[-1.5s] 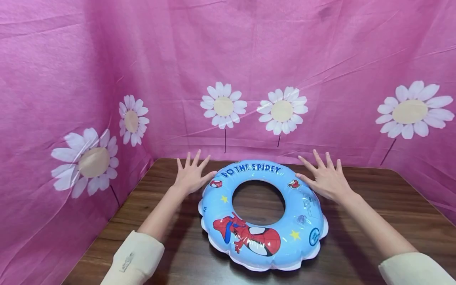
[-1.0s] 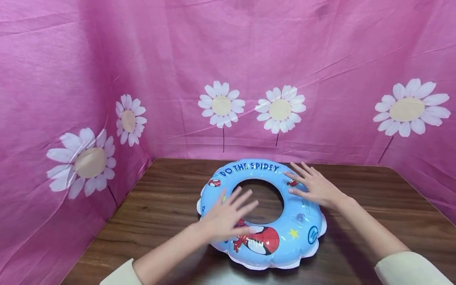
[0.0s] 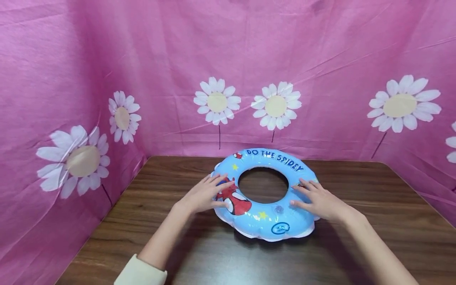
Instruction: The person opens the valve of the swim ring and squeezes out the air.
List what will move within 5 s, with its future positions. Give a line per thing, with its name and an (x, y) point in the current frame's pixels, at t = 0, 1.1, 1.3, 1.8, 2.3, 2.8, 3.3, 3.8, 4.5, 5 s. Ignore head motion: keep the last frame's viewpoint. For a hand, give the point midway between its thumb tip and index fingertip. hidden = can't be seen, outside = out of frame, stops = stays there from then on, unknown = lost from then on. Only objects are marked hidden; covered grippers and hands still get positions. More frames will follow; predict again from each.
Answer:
left hand: (237, 197) (264, 173) (251, 168) (266, 201) (269, 209) (271, 213) (270, 214) (270, 213) (271, 216) (262, 220)
right hand: (297, 197) (285, 206) (287, 188) (303, 177) (290, 187) (308, 165) (285, 192) (281, 208) (283, 210) (284, 210)

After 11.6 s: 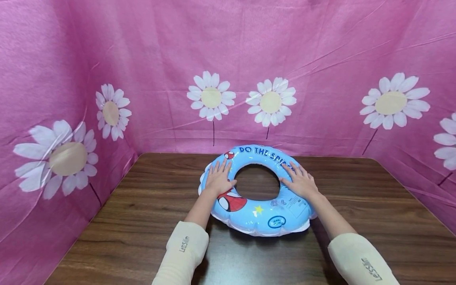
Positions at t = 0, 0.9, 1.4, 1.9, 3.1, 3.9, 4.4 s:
blue Spider-Man inflatable swim ring: (258, 190) (258, 189) (258, 189) (258, 189) (258, 190) (257, 194) (258, 203)

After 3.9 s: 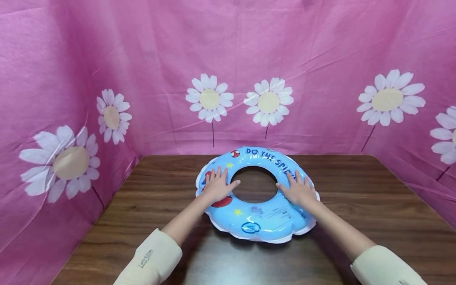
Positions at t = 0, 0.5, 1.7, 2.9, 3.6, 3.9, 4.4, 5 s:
right hand: (289, 179) (284, 167) (279, 172) (279, 172) unknown

